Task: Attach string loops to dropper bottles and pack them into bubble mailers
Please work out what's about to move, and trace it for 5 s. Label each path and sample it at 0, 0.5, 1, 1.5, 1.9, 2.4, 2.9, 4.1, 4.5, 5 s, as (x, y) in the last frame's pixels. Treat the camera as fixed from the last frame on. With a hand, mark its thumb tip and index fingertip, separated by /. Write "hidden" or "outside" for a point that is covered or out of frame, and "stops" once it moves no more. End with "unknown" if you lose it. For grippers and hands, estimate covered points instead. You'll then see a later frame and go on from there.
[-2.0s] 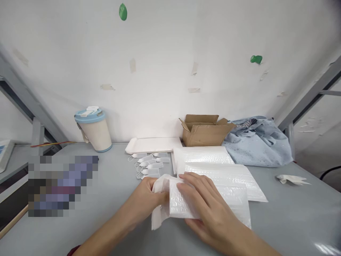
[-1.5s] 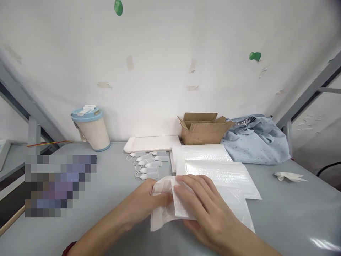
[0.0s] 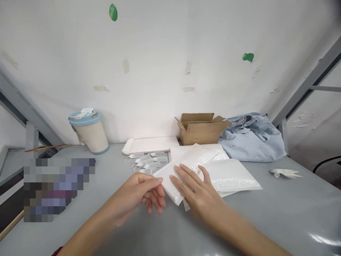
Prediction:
white bubble mailer: (191, 171) (196, 168) (186, 149) (204, 151) (203, 150) (200, 149) stops
white bubble mailer: (226, 174) (226, 174) (226, 174) (226, 174) (226, 174) (226, 174) (226, 174) (201, 187) (200, 187) (201, 191)
long white paper sleeve: hidden hidden hidden hidden (153, 144) (151, 143) (150, 135) hidden hidden hidden
left hand: (165, 176)/(163, 199) (162, 185)/(171, 174) (162, 165)/(162, 174) (179, 151)/(177, 156) (156, 149)/(156, 146) (147, 146)/(149, 150) (140, 149)/(143, 152) (166, 195)/(166, 202) (169, 188)/(167, 193) (167, 186)/(156, 193)
right hand: (192, 188)/(172, 179) (192, 183)/(176, 176) (193, 172)/(202, 158) (203, 161)/(203, 156) (206, 158)/(203, 158) (210, 155)/(205, 155) (205, 156)/(203, 153) (182, 202)/(175, 170) (187, 200)/(175, 172) (187, 197)/(170, 183)

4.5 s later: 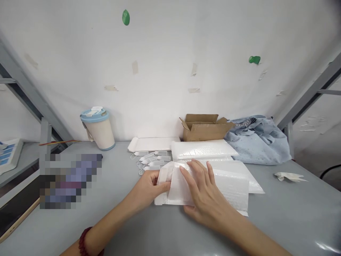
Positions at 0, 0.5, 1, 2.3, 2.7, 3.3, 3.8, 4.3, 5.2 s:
white bubble mailer: (204, 185) (204, 188) (214, 187) (208, 191) (208, 192) (209, 190) (207, 191) (212, 199) (213, 197)
small clear dropper bottle: hidden (153, 169) (154, 171) (161, 174) (166, 176) hidden hidden hidden hidden
small clear dropper bottle: hidden hidden hidden hidden hidden (154, 176) (154, 177) (172, 183) hidden
left hand: (174, 185)/(171, 189) (171, 183)/(161, 189) (151, 169)/(149, 171) (161, 174)/(161, 174) (162, 177)/(169, 175) (152, 166)/(156, 166) (146, 181)/(144, 186) (172, 185)/(174, 181) (172, 186)/(176, 193)
right hand: (190, 198)/(180, 169) (191, 194)/(175, 180) (197, 185)/(188, 169) (191, 194)/(182, 167) (190, 196)/(180, 170) (191, 193)/(183, 168) (192, 194)/(182, 168) (194, 202)/(180, 175) (195, 200)/(182, 175)

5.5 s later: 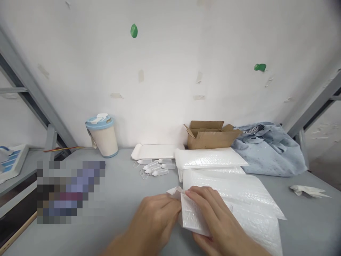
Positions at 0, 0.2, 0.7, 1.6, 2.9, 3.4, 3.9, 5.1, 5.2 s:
white bubble mailer: (225, 219) (225, 219) (224, 217) (224, 214) (208, 202) (209, 202) (207, 203) (207, 198) (207, 197)
left hand: (177, 206)/(184, 219) (179, 209)/(184, 223) (179, 207)/(187, 226) (177, 191)/(171, 192) (189, 212)/(187, 210) (185, 214)/(182, 216) (188, 215)/(181, 213) (188, 208)/(178, 220) (189, 206)/(180, 223)
right hand: (204, 224)/(184, 195) (205, 225)/(184, 197) (205, 224)/(185, 196) (206, 216)/(188, 191) (211, 206)/(186, 189) (210, 207)/(184, 191) (205, 205)/(185, 196) (197, 205)/(185, 193) (196, 205)/(185, 192)

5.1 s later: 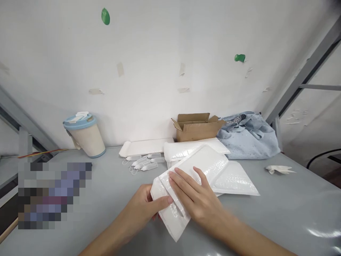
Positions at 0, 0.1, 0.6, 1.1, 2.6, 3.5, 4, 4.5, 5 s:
white bubble mailer: (189, 185) (189, 184) (196, 179) (207, 178) (196, 147) stops
white bubble mailer: (234, 179) (234, 179) (234, 179) (234, 179) (234, 179) (234, 179) (234, 179) (234, 179) (193, 183)
long white paper sleeve: (145, 146) (145, 146) (145, 146) (145, 146) (145, 146) (142, 142) (135, 134) (177, 170) (189, 174)
left hand: (173, 196)/(164, 208) (173, 194)/(165, 210) (162, 177)/(153, 204) (163, 189)/(177, 184) (172, 170)/(171, 183) (135, 145)/(136, 151) (121, 160)/(124, 161) (152, 174)/(157, 171) (157, 182)/(164, 179)
right hand: (180, 192)/(170, 183) (180, 192)/(170, 182) (186, 190)/(175, 183) (192, 200)/(181, 203) (204, 207)/(188, 165) (193, 208)/(186, 161) (187, 187)/(188, 154) (191, 187)/(184, 190) (180, 202)/(174, 201)

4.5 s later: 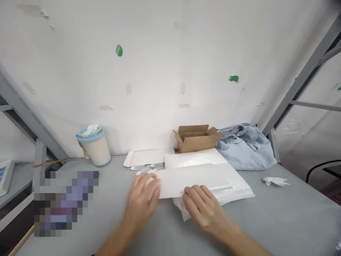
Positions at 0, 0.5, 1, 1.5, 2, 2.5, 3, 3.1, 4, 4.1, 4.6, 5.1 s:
white bubble mailer: (216, 186) (190, 193) (192, 195) (195, 208) (199, 211) (206, 209) (206, 210) (205, 214) (203, 206) (203, 207) (204, 211) (209, 207)
long white paper sleeve: (178, 182) (189, 186) (191, 187) hidden hidden hidden hidden hidden hidden hidden hidden hidden
small clear dropper bottle: hidden hidden (151, 176) (151, 176) (151, 176) (155, 186) (163, 190) hidden hidden hidden hidden hidden
small clear dropper bottle: hidden hidden hidden hidden hidden (145, 175) (145, 175) (145, 175) (150, 186) (154, 192) hidden hidden
small clear dropper bottle: hidden hidden hidden hidden hidden (159, 172) (159, 172) (159, 172) (159, 172) (159, 172) (159, 172) (150, 187)
left hand: (156, 186)/(161, 182) (160, 193)/(166, 190) (162, 198)/(168, 193) (169, 213)/(173, 207) (163, 189)/(158, 208) (153, 189)/(157, 185) (160, 199)/(165, 198) (163, 205)/(173, 212) (139, 181)/(136, 187) (151, 190)/(150, 195) (152, 184)/(158, 178) (144, 176)/(142, 187)
right hand: (191, 199)/(184, 201) (181, 212)/(176, 211) (180, 212)/(171, 207) (176, 228)/(167, 196) (182, 214)/(170, 200) (188, 205)/(176, 189) (188, 206)/(175, 189) (186, 208)/(174, 192) (189, 206)/(178, 187) (188, 206)/(178, 187) (188, 207)/(178, 188) (190, 203)/(182, 183)

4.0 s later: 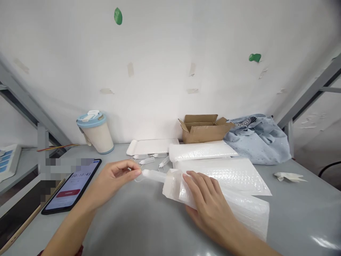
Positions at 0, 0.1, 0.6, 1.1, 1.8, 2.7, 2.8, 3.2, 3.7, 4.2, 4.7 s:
white bubble mailer: (216, 201) (216, 202) (219, 206) (222, 201) (221, 203) (210, 220) (210, 222) (210, 221) (196, 209) (213, 186) (215, 190)
small clear dropper bottle: (154, 175) (158, 182) hidden hidden hidden hidden hidden hidden hidden hidden hidden
small clear dropper bottle: (164, 162) (164, 162) (164, 162) (154, 177) (152, 168) stops
left hand: (141, 169)/(139, 176) (155, 179)/(154, 185) (156, 173)/(161, 167) (148, 165)/(146, 176) (148, 170)/(149, 175) (176, 221)/(169, 216) unknown
right hand: (195, 197)/(184, 178) (194, 198)/(183, 178) (194, 199)/(183, 178) (197, 195)/(189, 174) (198, 197)/(188, 175) (181, 243)/(172, 203) (183, 255)/(172, 203) (183, 246)/(173, 203) (185, 221)/(169, 206) (195, 199)/(178, 184) (196, 204)/(184, 195)

